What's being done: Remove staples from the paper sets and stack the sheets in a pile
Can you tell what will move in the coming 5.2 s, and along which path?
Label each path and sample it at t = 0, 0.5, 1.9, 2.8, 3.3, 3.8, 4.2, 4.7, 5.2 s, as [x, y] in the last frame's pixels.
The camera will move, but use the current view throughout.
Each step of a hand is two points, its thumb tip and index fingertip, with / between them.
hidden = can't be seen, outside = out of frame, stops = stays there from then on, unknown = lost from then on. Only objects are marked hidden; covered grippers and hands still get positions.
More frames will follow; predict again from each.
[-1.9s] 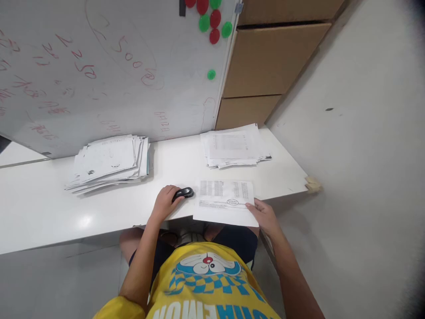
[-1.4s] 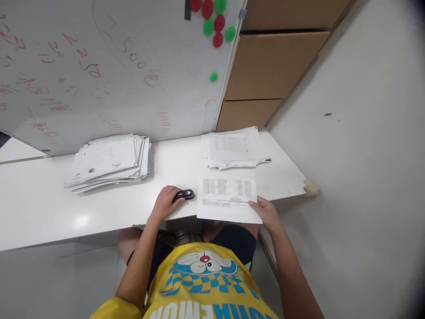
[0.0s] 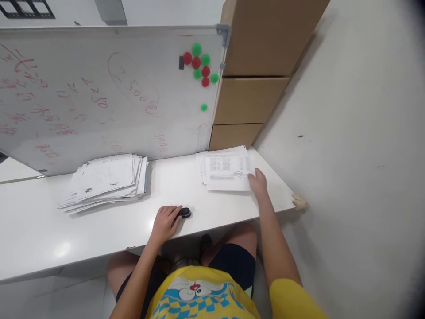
paper set with printed table and stamp: [229, 173] [225, 165] stops
paper set with scribbles and black marks: [101, 176] [101, 176] [101, 177] [203, 212] [206, 208] [223, 212] [229, 206] [232, 213] [222, 225]
blank white sheet: hidden hidden hidden hidden [173, 191] [143, 182] [115, 174] stops
left hand: [180, 217]/[183, 207] [179, 215]/[182, 206] [133, 184]/[129, 172] [179, 208]/[181, 195] [166, 185]/[167, 188] unknown
right hand: [250, 175]/[247, 169] [237, 174]/[242, 164] [230, 189]/[234, 177] [219, 210]/[217, 202] [230, 207]/[226, 201] [242, 206]/[241, 199] [245, 201]/[248, 195] [249, 212]/[250, 207] [244, 222]/[241, 214]

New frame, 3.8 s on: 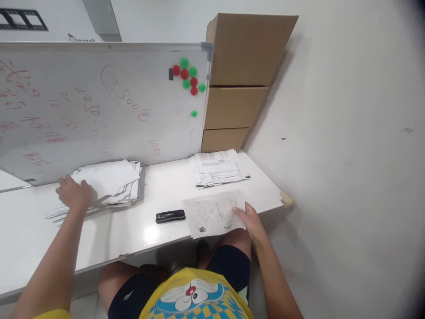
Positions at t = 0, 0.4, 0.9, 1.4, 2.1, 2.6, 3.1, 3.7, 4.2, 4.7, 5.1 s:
black stapler: [170, 216] [170, 216] [170, 216] [177, 215] [176, 213] [176, 213] [177, 213] [177, 212] [179, 206] [170, 205] [143, 222]
paper set with scribbles and black marks: [214, 214] [220, 207] [223, 213] [215, 227] [212, 223] [209, 225] [211, 227] [207, 224] [207, 223] [222, 176] [216, 169]
blank white sheet: [136, 188] [108, 181] stops
right hand: [233, 207]/[232, 200] [235, 202]/[238, 196] [240, 213]/[241, 208] [235, 222]/[234, 215] [233, 221]/[232, 213] [230, 222]/[227, 216] [231, 221]/[231, 224] [225, 222]/[225, 221] [225, 219]/[224, 220] [238, 176]/[237, 177] [232, 167]/[237, 161]

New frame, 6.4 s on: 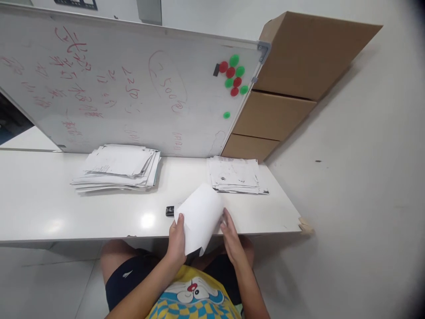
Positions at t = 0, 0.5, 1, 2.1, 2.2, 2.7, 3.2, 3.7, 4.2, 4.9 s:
blank white sheet: hidden hidden hidden [184, 214] [181, 198] [128, 171] stops
blank white paper set: [199, 218] [209, 226] [211, 224] [179, 230] [162, 235] [127, 240] [154, 240] [214, 223] [222, 210] [218, 213]
left hand: [183, 212]/[187, 212] [187, 219]/[190, 217] [194, 221]/[198, 219] [168, 234]/[167, 233] [148, 236]/[146, 235] [120, 250]/[123, 247] [132, 264]/[143, 254] [189, 229]/[189, 227] [189, 228]/[194, 223] [199, 237]/[196, 214]
right hand: [220, 223]/[224, 209] [232, 220]/[229, 225] [233, 217]/[230, 213] [210, 207]/[207, 210] [204, 193]/[202, 195] [141, 156]/[139, 156] [193, 247]/[188, 240] [244, 229]/[243, 230] [236, 220]/[238, 214] [228, 210]/[234, 198]

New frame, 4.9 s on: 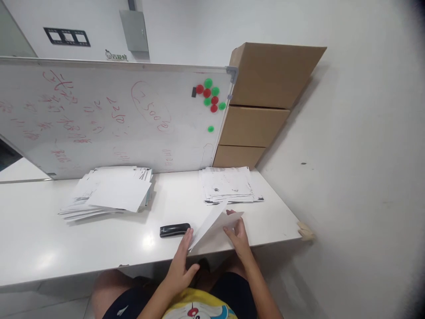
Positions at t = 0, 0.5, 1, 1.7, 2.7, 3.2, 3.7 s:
black stapler: [175, 230] [175, 230] [175, 230] [175, 230] [183, 229] [184, 228] [180, 229]
blank white paper set: [214, 230] [210, 242] [210, 235] [213, 239] [217, 239] [216, 237] [235, 189]
left hand: [196, 260]/[192, 233] [189, 249]/[192, 246] [187, 241]/[187, 238] [183, 233]/[181, 217] [177, 234]/[185, 221] [176, 234]/[188, 224] [173, 230]/[176, 215]
right hand: [225, 226]/[230, 212] [227, 232]/[231, 211] [232, 230]/[232, 229] [235, 232]/[233, 233] [236, 239]/[235, 237] [234, 236]/[231, 235] [252, 187]/[250, 184]

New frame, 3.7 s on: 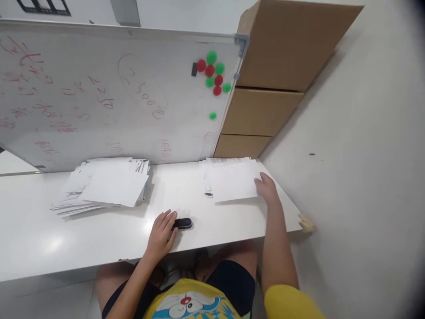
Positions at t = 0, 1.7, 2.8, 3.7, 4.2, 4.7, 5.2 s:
blank white paper set: [236, 181] [232, 172] stops
white paper set with printed form: hidden [176, 235] [216, 229] [241, 224] [234, 219] [220, 225] [217, 231]
left hand: [172, 224]/[175, 210] [138, 212]/[143, 208] [192, 227]/[193, 223] [210, 221]/[209, 219] [215, 224]/[215, 219] [187, 228]/[188, 214] [183, 224]/[184, 214]
right hand: [254, 179]/[252, 175] [197, 246]/[192, 237] [253, 240]/[234, 230] [261, 226]/[260, 222] [256, 225]/[256, 219] [244, 236]/[240, 229] [241, 237]/[235, 231]

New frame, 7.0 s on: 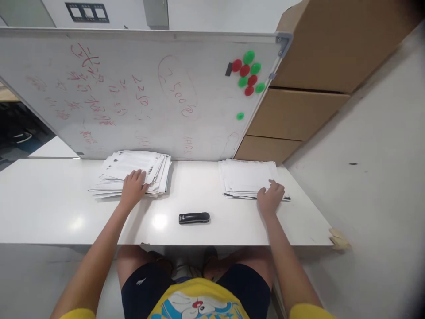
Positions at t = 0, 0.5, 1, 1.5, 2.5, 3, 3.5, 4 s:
paper set with dense text and dark edge marks: [131, 166] [175, 193] [205, 216] [220, 224] [211, 228] [216, 232] [235, 223] [240, 229]
sheet with faint printed table: hidden hidden hidden hidden [195, 200] [199, 204] [175, 187] [145, 166]
left hand: [148, 181]/[146, 172] [182, 212]/[193, 202] [174, 209]/[168, 193] [200, 210]/[200, 205] [187, 199]/[185, 201] [192, 201]/[192, 200] unknown
right hand: [265, 188]/[269, 179] [197, 209]/[192, 205] [220, 219]/[219, 212] [245, 216]/[241, 209] [231, 223]/[232, 213] [231, 220]/[230, 221] [258, 223]/[255, 219] [265, 228]/[264, 222]

